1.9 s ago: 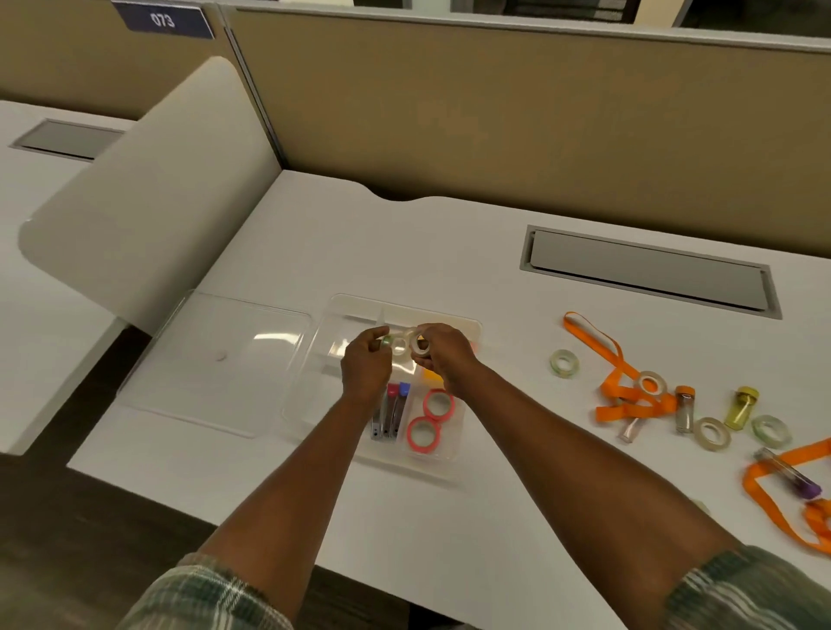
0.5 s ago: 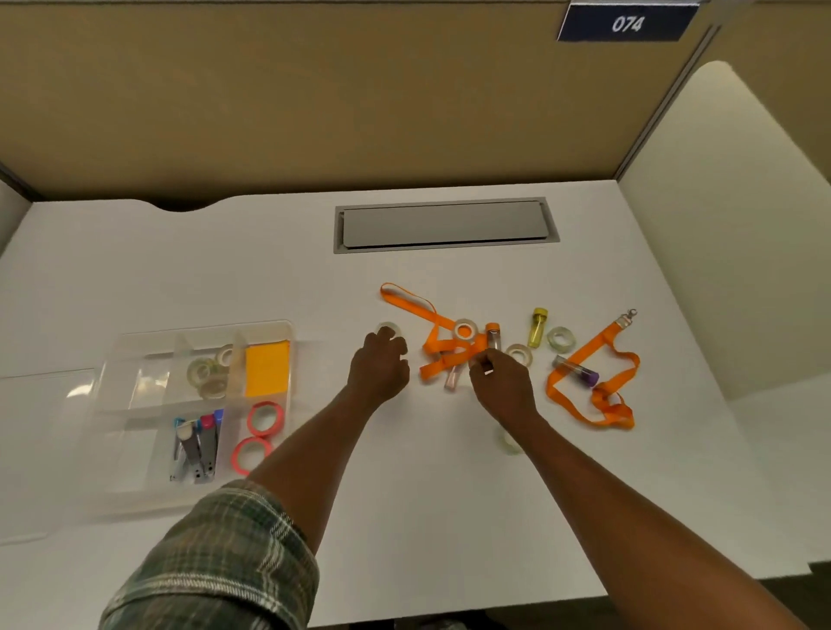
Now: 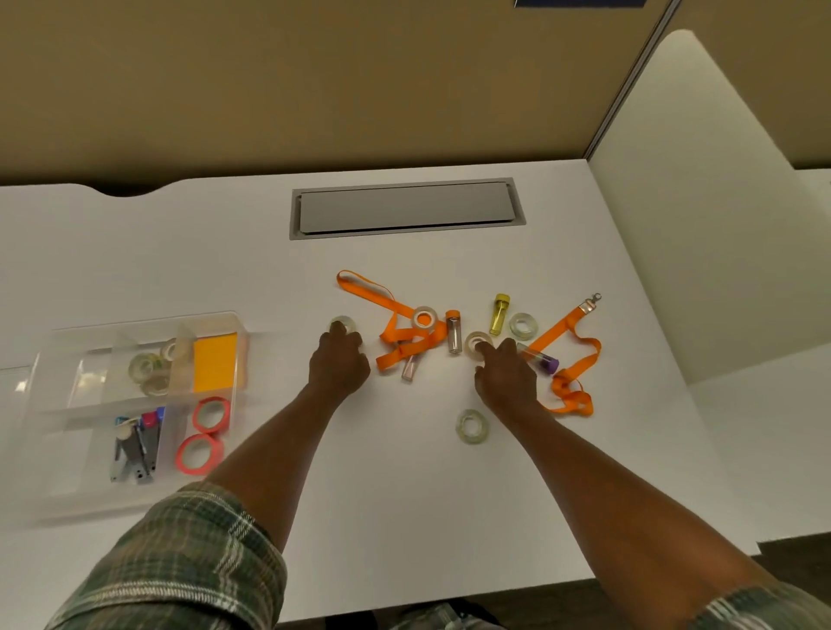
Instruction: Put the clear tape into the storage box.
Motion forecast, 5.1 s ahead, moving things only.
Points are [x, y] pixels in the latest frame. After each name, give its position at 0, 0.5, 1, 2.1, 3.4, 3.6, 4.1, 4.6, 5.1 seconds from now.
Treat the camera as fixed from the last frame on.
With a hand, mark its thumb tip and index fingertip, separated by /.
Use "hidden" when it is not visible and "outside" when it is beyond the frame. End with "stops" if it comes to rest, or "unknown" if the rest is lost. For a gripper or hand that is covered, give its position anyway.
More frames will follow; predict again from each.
clear greenish tape roll: [343, 326] [336, 342] [318, 346] [100, 370] hidden hidden hidden hidden hidden
clear tape roll with white core: [478, 344] [476, 345] [383, 343] [146, 363] hidden hidden hidden hidden hidden
clear greenish tape roll: [473, 426] [473, 426] [473, 426] [473, 426] [473, 426] [473, 426] [473, 426] [468, 410] [440, 391]
left hand: [357, 355]/[356, 345] [348, 349]/[351, 349] [302, 345]/[294, 335] [87, 385]/[81, 363] [327, 370]/[323, 365] [396, 384]/[391, 376] [496, 462]/[477, 406] [482, 427]/[470, 391] [460, 404]/[441, 377]
right hand: [484, 371]/[483, 351] [464, 352]/[478, 348] [382, 337]/[380, 333] [136, 353]/[125, 359] [377, 349]/[369, 352] [446, 355]/[437, 357] [522, 361]/[512, 364] [532, 340]/[530, 318] [528, 341]/[527, 316]

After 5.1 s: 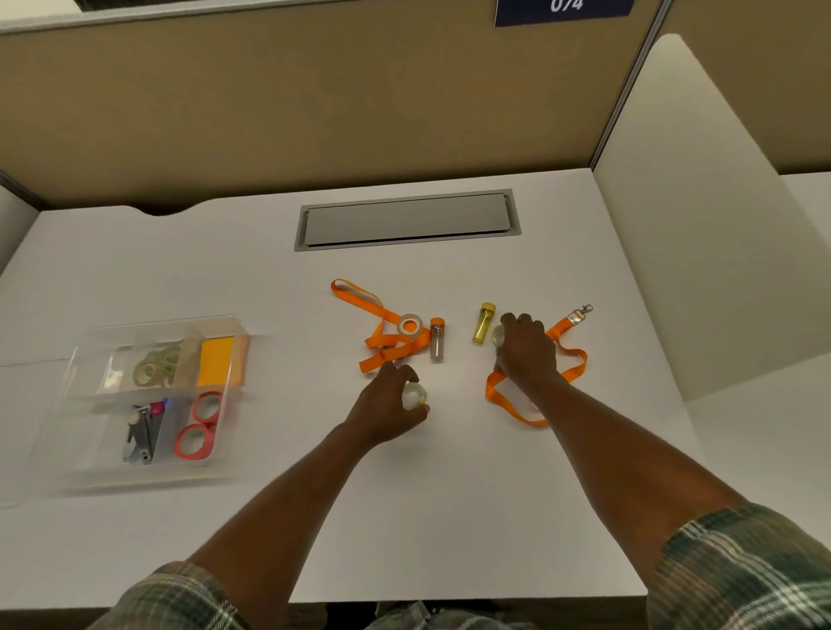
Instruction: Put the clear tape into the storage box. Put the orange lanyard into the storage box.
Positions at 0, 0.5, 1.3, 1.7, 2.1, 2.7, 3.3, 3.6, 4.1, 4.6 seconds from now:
clear greenish tape roll: [413, 395] [358, 379] [173, 374] [143, 368] [144, 371] hidden hidden hidden hidden hidden
clear greenish tape roll: [499, 335] [433, 333] [226, 351] [171, 346] [173, 349] hidden hidden hidden hidden hidden
clear tape roll with white core: [410, 325] [410, 325] [410, 325] [410, 325] [410, 325] [410, 325] [410, 325] [410, 325] [411, 322] [367, 330]
left hand: [429, 408]/[415, 382] [367, 377]/[368, 378] [172, 382]/[161, 361] [140, 383]/[131, 360] [144, 380]/[133, 361] [203, 368]/[194, 347] [365, 378]/[360, 355] [414, 377]/[405, 344] [426, 357]/[414, 342] [371, 335]/[380, 336]
right hand: [509, 350]/[511, 325] [437, 325]/[421, 332] [193, 365]/[201, 346] [146, 359]/[151, 330] [155, 357]/[153, 340] [213, 358]/[218, 340] [395, 364]/[403, 349] [452, 359]/[461, 338] [460, 383]/[466, 359] [399, 407]/[409, 371]

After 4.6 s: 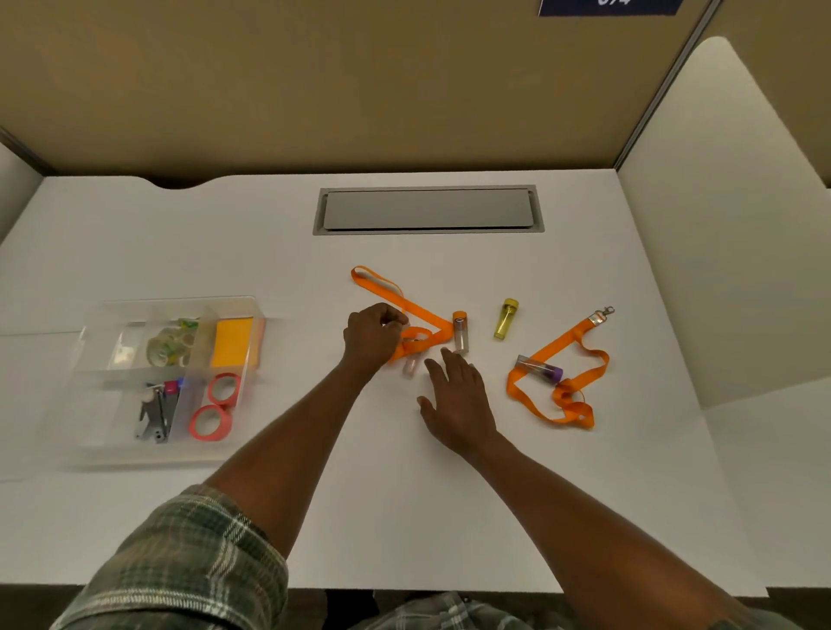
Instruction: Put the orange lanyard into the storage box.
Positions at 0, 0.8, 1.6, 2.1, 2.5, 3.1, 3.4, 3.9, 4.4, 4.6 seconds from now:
clear tape roll with white core: [391, 320] [185, 336] [172, 334] hidden hidden hidden hidden hidden hidden hidden
orange lanyard: [415, 320] [415, 320] [415, 320] [415, 320] [405, 316] [398, 310] [393, 267] [396, 240] [384, 224] [367, 210]
left hand: [397, 325]/[405, 326] [183, 345]/[196, 338] [172, 358]/[181, 340] [323, 349]/[325, 337] [395, 368]/[395, 357] [386, 268]/[404, 265] [377, 221]/[395, 218] [385, 128]/[408, 128] [346, 63]/[364, 52] [262, 74]/[265, 45]
right hand: [421, 398]/[431, 363] [293, 413]/[307, 367] [282, 405]/[294, 358] [348, 394]/[355, 383] [425, 388]/[431, 380] [412, 309]/[426, 276] [408, 286]/[417, 250] [424, 265]/[421, 223] [401, 195]/[361, 241] [396, 264]/[383, 267]

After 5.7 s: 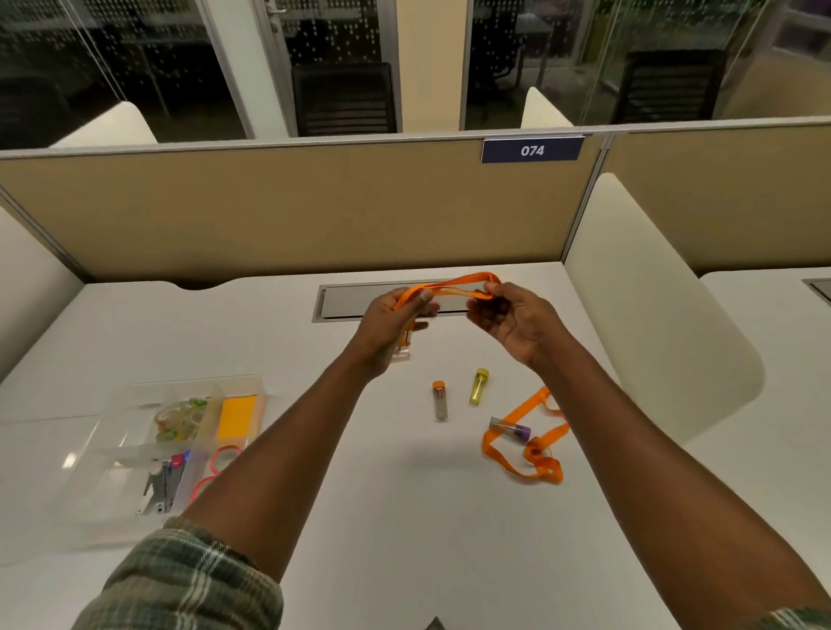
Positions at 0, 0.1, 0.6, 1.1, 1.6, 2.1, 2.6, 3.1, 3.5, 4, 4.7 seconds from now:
orange lanyard: [445, 286] [435, 292] [411, 334] [430, 380] [439, 394] [461, 383] [462, 351] [383, 349] [378, 300] [256, 309] [164, 300]
orange lanyard with metal clip: [526, 446] [526, 446] [526, 446] [534, 427] [549, 441] [534, 398] [501, 372] [472, 295] [392, 294] [315, 255] [160, 328]
left hand: [426, 290]/[432, 298] [417, 272]/[430, 282] [423, 293]/[411, 311] [448, 344]/[444, 351] [465, 361]/[454, 372] [487, 361]/[483, 363] [482, 333]/[488, 335] [409, 334]/[406, 337] [424, 273]/[408, 232] [299, 298]/[296, 297] [193, 245]/[174, 249]
right hand: [482, 294]/[476, 295] [469, 311]/[462, 313] [478, 366]/[470, 365] [515, 461]/[516, 454] [519, 429]/[519, 427] [511, 345]/[510, 350] [488, 297]/[489, 292] [534, 211]/[530, 202] [352, 200]/[344, 185] [430, 195]/[425, 187] [189, 340]/[187, 340]

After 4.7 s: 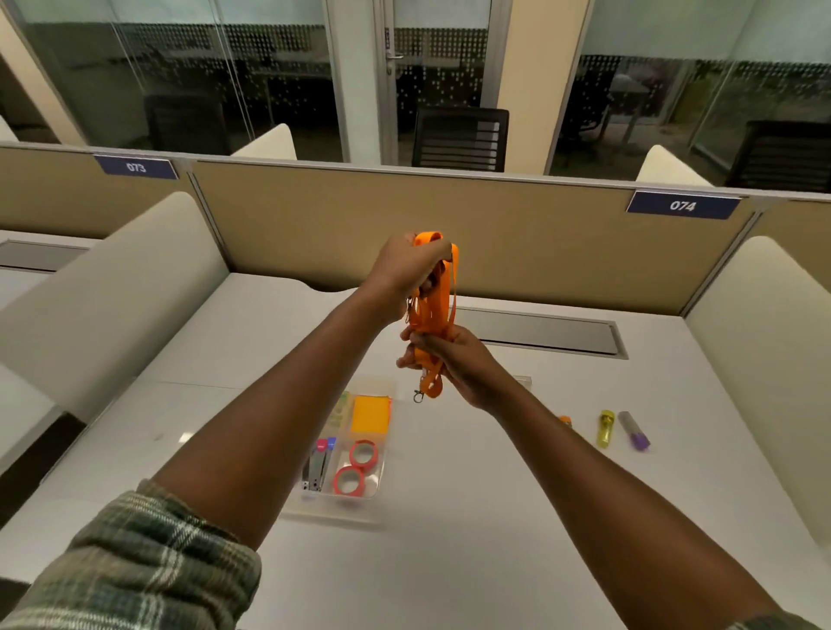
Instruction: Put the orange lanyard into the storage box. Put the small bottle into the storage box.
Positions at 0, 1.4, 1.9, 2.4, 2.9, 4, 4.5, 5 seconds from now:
orange lanyard: [428, 299] [294, 399] [281, 380] [290, 405] [278, 404] stops
orange lanyard with metal clip: [435, 322] [305, 399] [283, 383] [290, 408] [278, 404] stops
small bottle with orange cap: [565, 422] [565, 422] [565, 422] [565, 422] [565, 422] [566, 432] [558, 436] [506, 412]
small yellow bottle: [605, 429] [605, 429] [605, 429] [605, 429] [605, 429] [606, 427] [592, 434] [535, 408]
left hand: [448, 255]/[435, 257] [260, 354]/[285, 367] [269, 360]/[277, 367] [288, 389]/[286, 398] [332, 369]/[328, 371] [575, 441]/[575, 419] [561, 443]/[561, 441] [516, 410]/[512, 399]
right hand: [414, 336]/[404, 336] [303, 358]/[301, 370] [285, 353]/[273, 356] [289, 352]/[299, 369] [358, 357]/[350, 371] [606, 440]/[609, 428] [601, 452]/[599, 441] [546, 414]/[539, 397]

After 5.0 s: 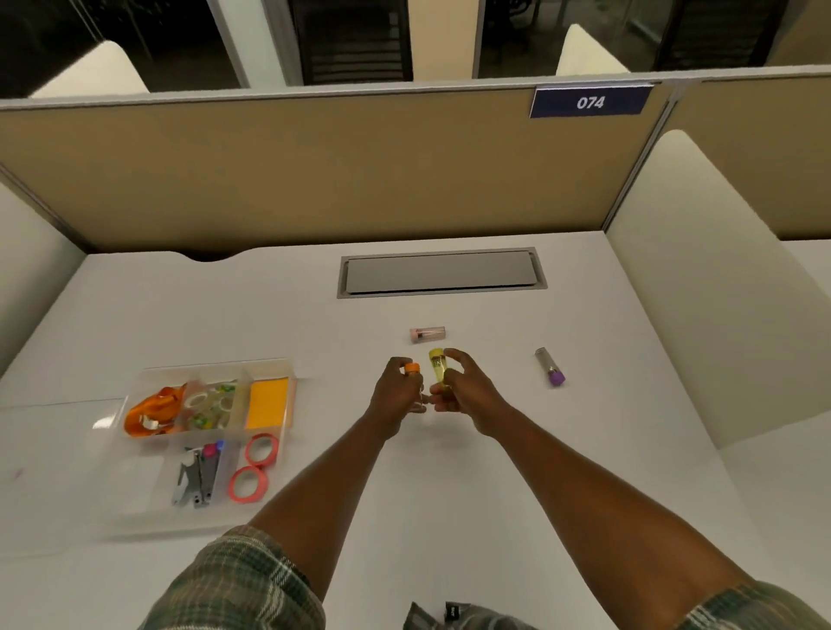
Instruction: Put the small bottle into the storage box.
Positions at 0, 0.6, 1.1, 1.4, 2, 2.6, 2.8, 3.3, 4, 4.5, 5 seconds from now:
small bottle with orange cap: [412, 377] [205, 416] [183, 440] [169, 455] [144, 482] [144, 482] [144, 482] [144, 482] [144, 482] [144, 482] hidden
small yellow bottle: [440, 368] [233, 405] [136, 459] [146, 463] [153, 459] [161, 454] [161, 454] [161, 454] [161, 454] [161, 454] hidden
small bottle with purple cap: [551, 366] [551, 366] [551, 366] [551, 366] [551, 366] [551, 366] [551, 366] [546, 363] [485, 396] [343, 396] [184, 442]
small pink bottle: [427, 334] [427, 334] [427, 334] [427, 334] [427, 334] [427, 334] [427, 334] [433, 333] [399, 384] [298, 411] [130, 460]
left hand: [416, 377]/[413, 364] [211, 404]/[223, 403] [118, 451]/[132, 449] [123, 451]/[142, 455] [179, 403]/[191, 407] [401, 354]/[405, 361] [441, 357]/[437, 358] [452, 359]/[438, 345] [400, 414]/[405, 394] [289, 410]/[286, 415] [123, 449]/[134, 440]
right hand: [447, 377]/[441, 357] [216, 413]/[227, 403] [117, 460]/[126, 447] [124, 471]/[136, 449] [198, 419]/[195, 426] [448, 376]/[441, 383] [513, 377]/[513, 387] [545, 399]/[542, 379] [495, 411]/[493, 401] [328, 398]/[333, 393] [157, 446]/[170, 441]

